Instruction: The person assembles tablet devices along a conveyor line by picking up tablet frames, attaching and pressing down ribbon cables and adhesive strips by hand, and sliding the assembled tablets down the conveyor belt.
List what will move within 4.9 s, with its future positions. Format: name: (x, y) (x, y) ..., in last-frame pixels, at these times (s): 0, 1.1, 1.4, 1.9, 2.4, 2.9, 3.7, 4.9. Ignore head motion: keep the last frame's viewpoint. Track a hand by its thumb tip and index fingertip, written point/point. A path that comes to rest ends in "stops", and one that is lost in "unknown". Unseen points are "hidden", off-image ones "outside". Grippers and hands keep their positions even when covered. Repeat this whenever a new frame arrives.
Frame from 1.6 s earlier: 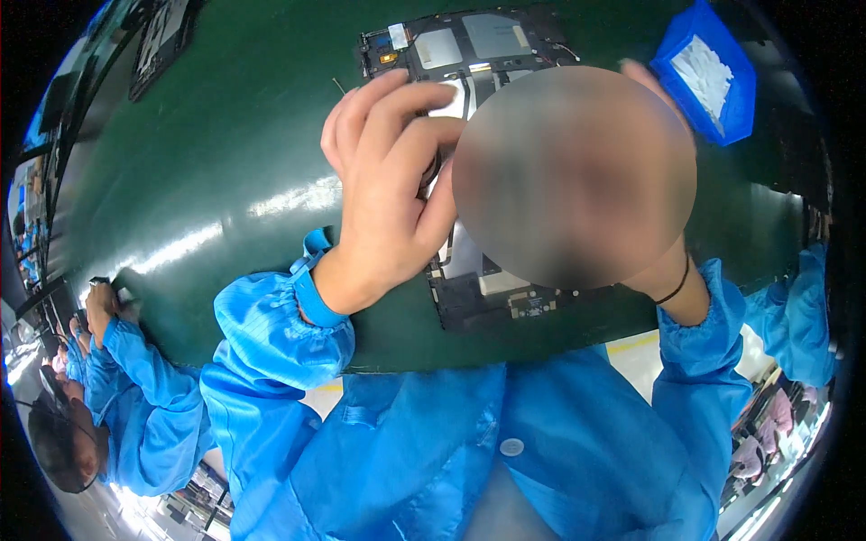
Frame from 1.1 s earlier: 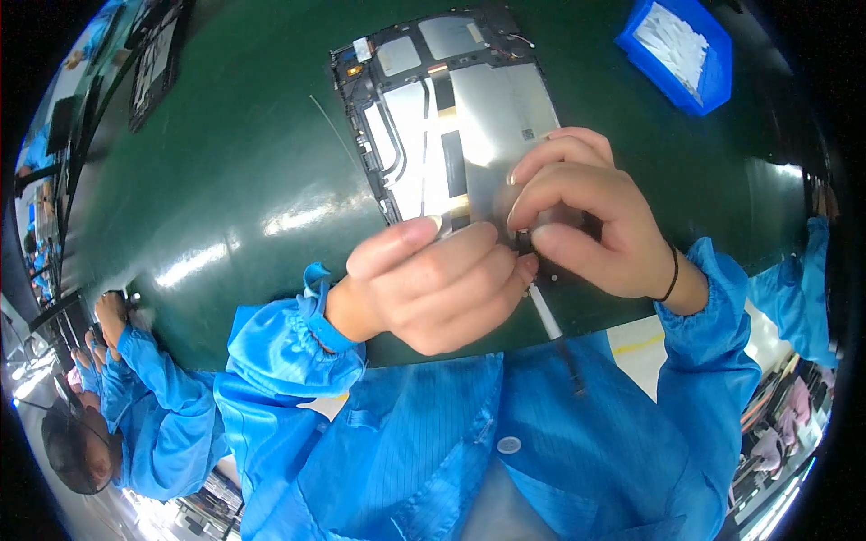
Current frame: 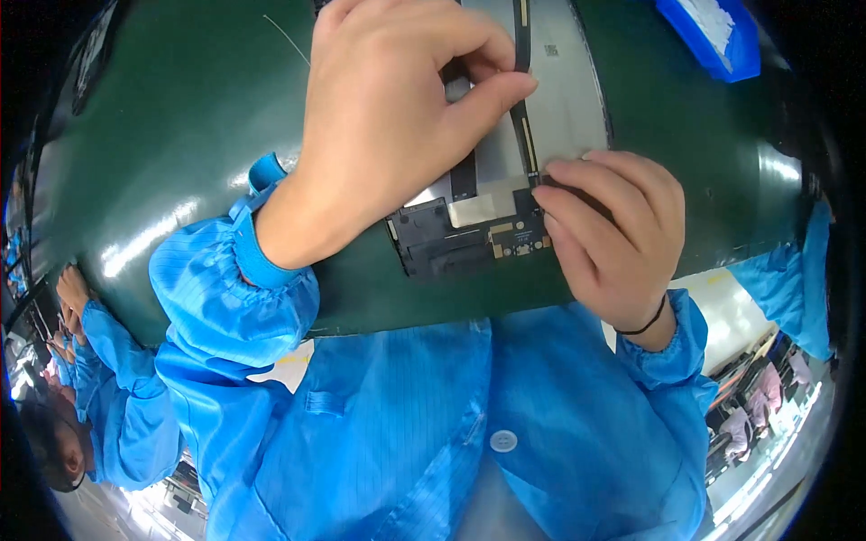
black tablet frame with silver panel: (474, 115) (474, 115) (474, 115) (474, 115) (474, 115) (430, 65) outside hidden
narrow black ribbon cable: (521, 92) (491, 85) (486, 88) (469, 90) (463, 92) (460, 28) outside hidden
left hand: (513, 75)/(492, 71) (476, 93)/(453, 83) (476, 94)/(454, 84) (469, 93)/(451, 85) (459, 99)/(440, 84) (432, 89)/outside (264, 111)/(234, 59) (386, 118)/(377, 67)
right hand: (557, 217)/(548, 192) (535, 202)/(530, 186) (529, 204)/(527, 187) (526, 205)/(525, 188) (519, 214)/(512, 199) (468, 218)/(473, 128) outside unknown

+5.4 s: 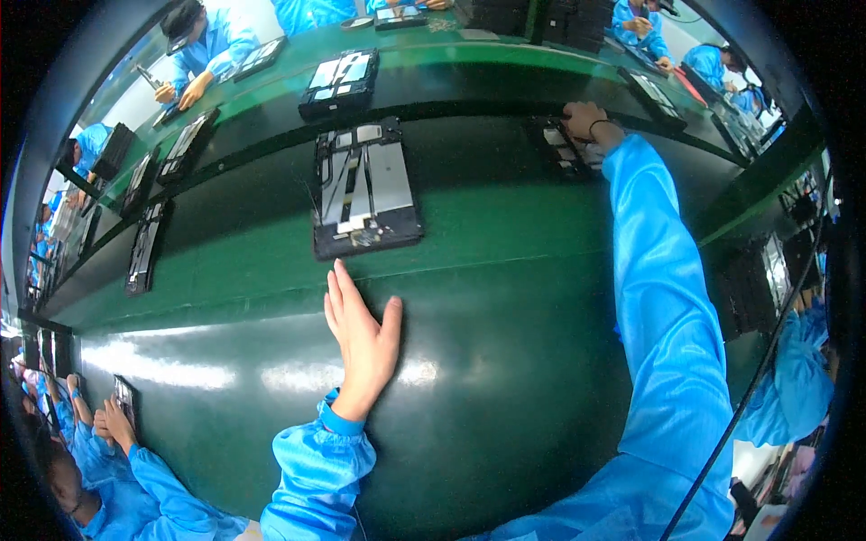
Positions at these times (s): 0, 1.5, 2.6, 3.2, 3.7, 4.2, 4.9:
black tablet frame with silver panel: (574, 146) (527, 239) (524, 408) stops
wide black ribbon cable: hidden hidden (528, 490) (532, 492) (532, 409) (526, 403) (515, 420)
narrow black ribbon cable: hidden hidden (552, 406) (552, 406) (552, 406) (552, 406) (544, 427)
left hand: (394, 302)/(360, 266) (486, 350)/(463, 298) (510, 458)/(520, 464) (519, 464)/(525, 466) (521, 408)/(517, 403) (513, 398)/(517, 382) (532, 427)/(527, 412)
right hand: (566, 123)/(568, 120) (573, 219)/(553, 189) (563, 437)/(560, 430) (610, 369)/(614, 360) (628, 392)/(624, 376) (552, 446)/(536, 428) (551, 432)/(547, 422)

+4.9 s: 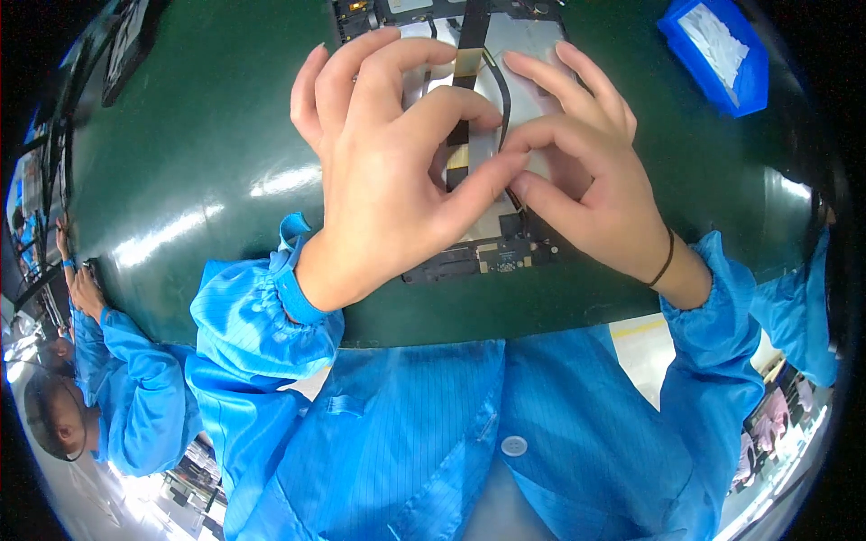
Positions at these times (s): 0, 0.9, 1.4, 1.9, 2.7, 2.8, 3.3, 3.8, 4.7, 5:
black tablet frame with silver panel: (467, 128) (467, 128) (467, 128) (467, 128) (467, 128) (467, 128) (467, 128) (467, 128) (467, 128) (446, 121)
wide black ribbon cable: (461, 108) (461, 108) (461, 108) (461, 108) (461, 108) (461, 108) (461, 108) hidden hidden (409, 147)
narrow black ribbon cable: (503, 142) (511, 348) (515, 129) (516, 125) (501, 134) (507, 140) (473, 138) (463, 126) (454, 127) (442, 142)
left hand: (491, 155)/(478, 123) (503, 287)/(512, 271) (514, 131)/(505, 123) (504, 132)/(501, 116) (498, 143)/(478, 130) (502, 146)/(482, 134) (475, 152)/(452, 145) (464, 162)/(451, 81) (445, 144)/(412, 60) (406, 150)/(338, 85)
right hand: (532, 176)/(522, 154) (617, 117)/(624, 104) (654, 152)/(652, 131) (550, 235)/(545, 214) (535, 231)/(531, 215) unknown

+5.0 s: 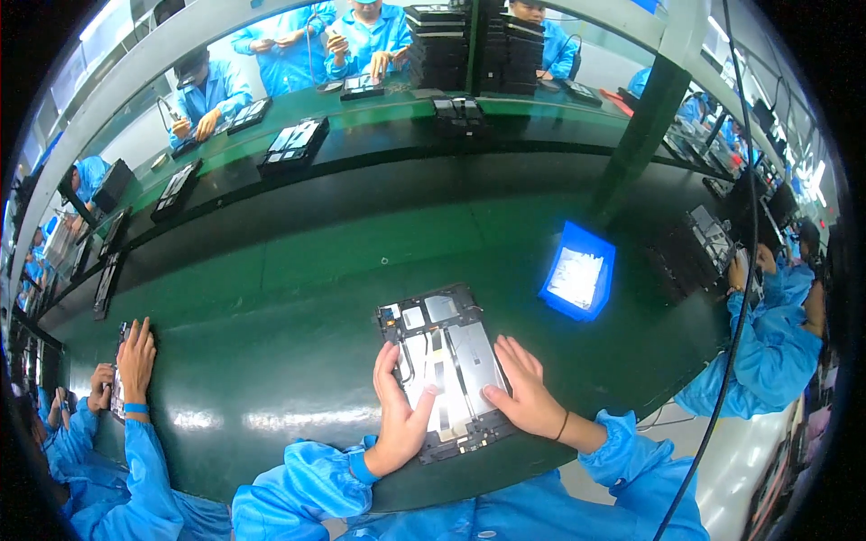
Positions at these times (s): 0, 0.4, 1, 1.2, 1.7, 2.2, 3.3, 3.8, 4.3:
black tablet frame with silver panel: (448, 371) (441, 370) (412, 223) (423, 203) (379, 197) stops
wide black ribbon cable: (440, 379) (431, 381) (402, 219) (412, 200) (370, 197) stops
narrow black ribbon cable: (457, 372) (442, 367) (414, 216) (426, 196) (384, 194) stops
left hand: (424, 388)/(389, 347) (420, 388)/(390, 347) (405, 367)/(388, 335) (419, 368)/(402, 335) (415, 376)/(404, 344) (441, 412)/(451, 410) (462, 404)/(472, 395) (471, 399)/(479, 392) (479, 397)/(488, 390)
right hand: (488, 391)/(498, 345) (499, 375)/(498, 337) (448, 215)/(450, 202) (454, 197)/(455, 185) (381, 240)/(370, 229) (429, 412)/(409, 391) (448, 403)/(428, 380) (457, 398)/(437, 376) unknown

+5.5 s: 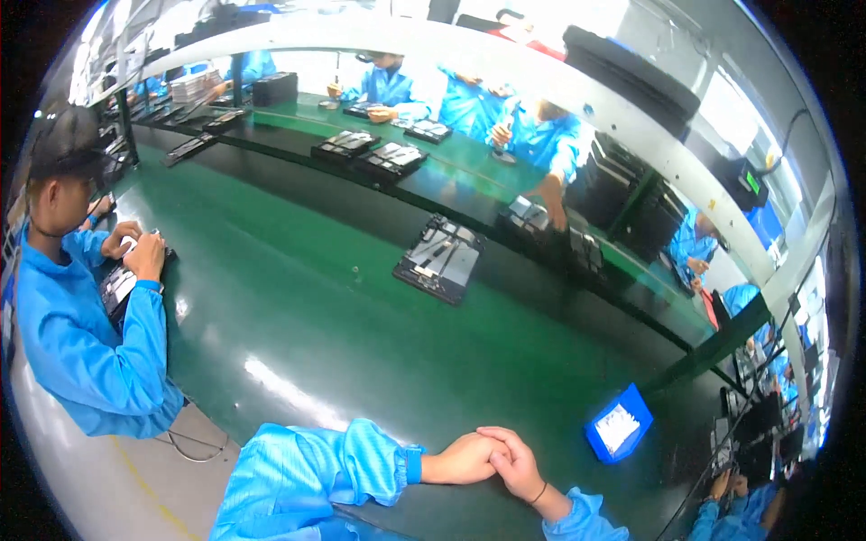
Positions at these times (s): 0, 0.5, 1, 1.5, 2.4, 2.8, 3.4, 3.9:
left hand: (500, 465)/(506, 464) (482, 471)/(492, 470) (481, 470)/(489, 471) (485, 470)/(491, 471) (492, 470)/(499, 470) (499, 470)/(503, 470) (502, 469)/(508, 468) (509, 465)/(516, 462)
right hand: (489, 453)/(484, 431) (478, 463)/(473, 439) (481, 465)/(477, 442) (486, 464)/(483, 442) (494, 463)/(488, 441) (496, 463)/(492, 440) (502, 461)/(497, 439) (508, 459)/(502, 437)

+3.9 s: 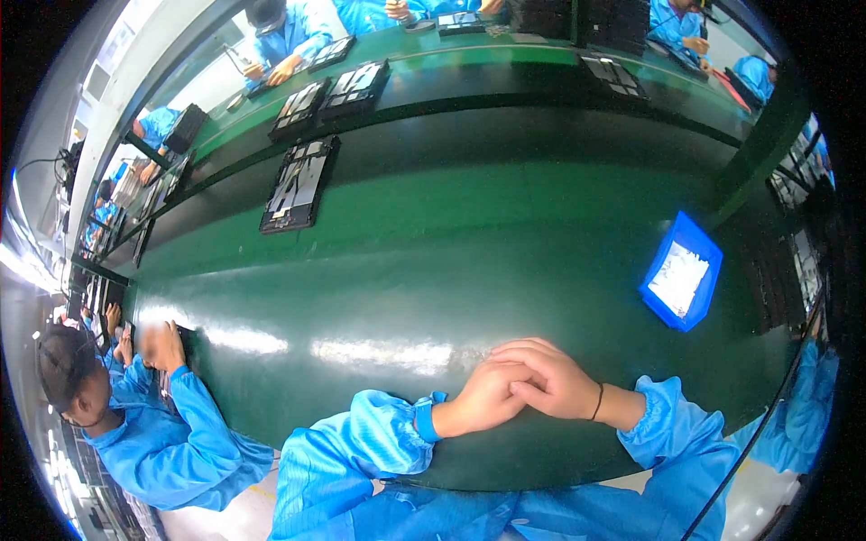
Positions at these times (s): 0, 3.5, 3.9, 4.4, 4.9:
left hand: (529, 390)/(538, 382) (523, 375)/(532, 368) stops
right hand: (512, 389)/(498, 358) (507, 373)/(492, 342) stops

